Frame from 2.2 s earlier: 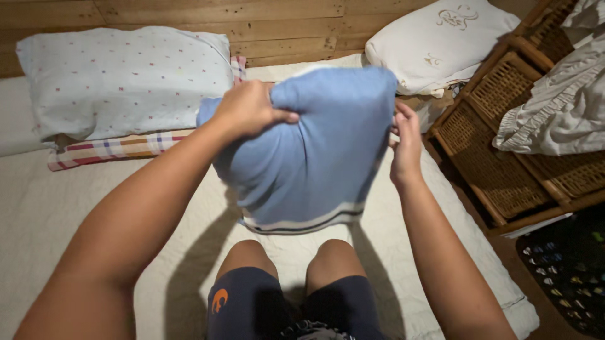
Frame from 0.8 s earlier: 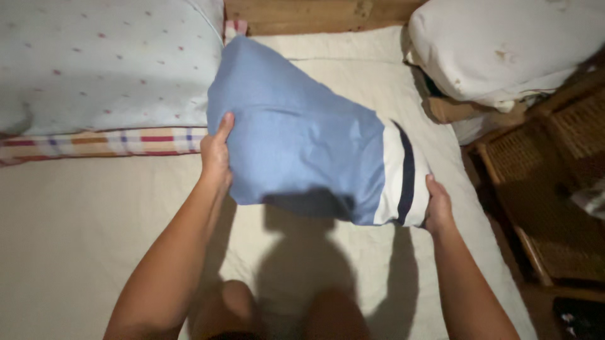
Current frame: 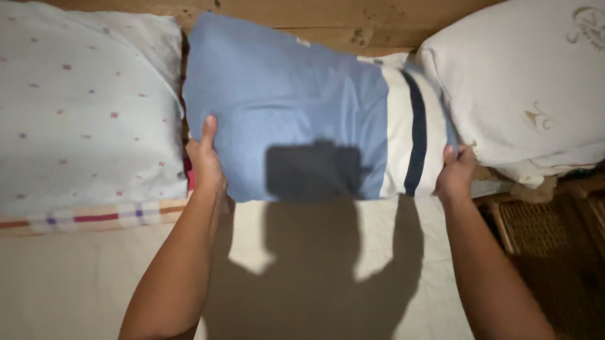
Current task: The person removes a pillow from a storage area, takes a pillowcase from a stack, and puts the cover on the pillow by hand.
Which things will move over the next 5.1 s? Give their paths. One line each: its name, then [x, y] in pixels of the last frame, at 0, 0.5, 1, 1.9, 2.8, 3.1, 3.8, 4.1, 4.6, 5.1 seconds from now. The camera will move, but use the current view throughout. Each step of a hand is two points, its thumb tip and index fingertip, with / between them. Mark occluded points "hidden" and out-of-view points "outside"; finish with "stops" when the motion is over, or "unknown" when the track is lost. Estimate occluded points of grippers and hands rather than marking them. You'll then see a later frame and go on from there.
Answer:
blue pillow with white and navy stripes: [317, 123] [325, 113] stops
left hand: [212, 119]/[214, 118] [240, 126]/[232, 125] [285, 107]/[271, 83] [286, 94]/[262, 73] [282, 143]/[252, 122] [322, 164]/[295, 136] [498, 152]/[477, 104] [585, 140]/[566, 84] outside/[585, 56] [478, 99]/[436, 95]
right hand: [450, 147]/[449, 151] [396, 151]/[413, 131] [342, 124]/[348, 106] [358, 104]/[381, 78] [386, 149]/[414, 131] [394, 172]/[418, 144] outside outside outside outside

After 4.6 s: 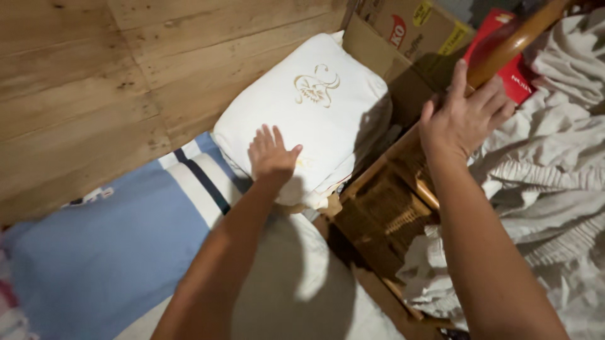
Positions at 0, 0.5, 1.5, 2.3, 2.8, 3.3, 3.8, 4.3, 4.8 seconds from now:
white pillow with gold embroidery: [302, 118] [302, 118] [304, 116] [272, 165] [249, 241] outside outside hidden hidden
left hand: [300, 144]/[273, 125] [263, 155]/[237, 164] [273, 121]/[267, 117] [246, 179]/[247, 159] [206, 306]/[209, 259] outside unknown
right hand: [433, 104]/[463, 69] [438, 106]/[467, 66] [434, 103]/[461, 67] [408, 113]/[429, 73] [326, 244]/[321, 229] outside/[290, 318] outside outside outside

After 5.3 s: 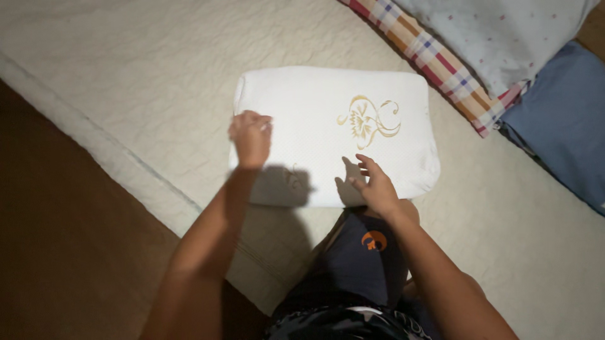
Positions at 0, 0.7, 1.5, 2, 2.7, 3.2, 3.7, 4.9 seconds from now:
left hand: [270, 128]/[269, 121] [291, 140]/[287, 140] [283, 132]/[286, 124] [247, 119]/[251, 122] [268, 118]/[270, 121] [281, 120]/[284, 122] [258, 114]/[264, 115] [53, 189]/[55, 190]
right hand: [350, 180]/[357, 156] [348, 182]/[352, 160] [347, 181]/[350, 160] [348, 179]/[351, 158] [346, 180]/[349, 159] [345, 179]/[348, 159] [345, 177]/[348, 158] [229, 199]/[218, 172]

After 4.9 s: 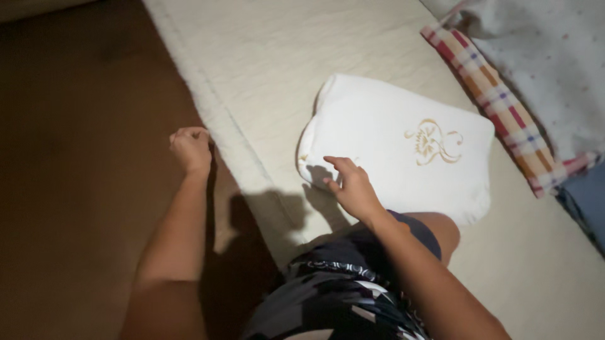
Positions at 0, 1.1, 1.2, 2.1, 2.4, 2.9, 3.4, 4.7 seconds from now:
white pillow with gold embroidery: [397, 151] [397, 151] [397, 151] [397, 151] [415, 178] [422, 180] [430, 172] [448, 210]
left hand: [203, 133]/[204, 134] [231, 160]/[221, 142] [246, 160]/[244, 150] [352, 173]/[319, 151] [346, 179]/[314, 155] [347, 181]/[318, 156] [322, 156]/[311, 139] [355, 150]/[331, 154]
right hand: [327, 182]/[326, 160] [312, 195]/[308, 170] [324, 198]/[321, 172] [458, 242]/[472, 230] [469, 246]/[491, 249] [476, 244]/[472, 249] [524, 209]/[507, 191] [524, 281]/[509, 255]

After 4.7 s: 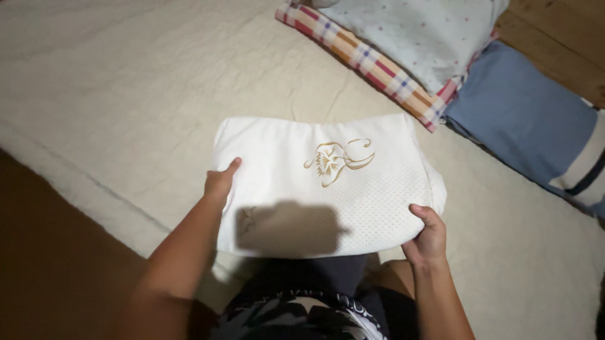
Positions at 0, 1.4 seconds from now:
white pillow with gold embroidery: [326, 186] [575, 184]
left hand: [241, 162]/[225, 176] [512, 78]/[494, 96]
right hand: [416, 207]/[401, 188] outside

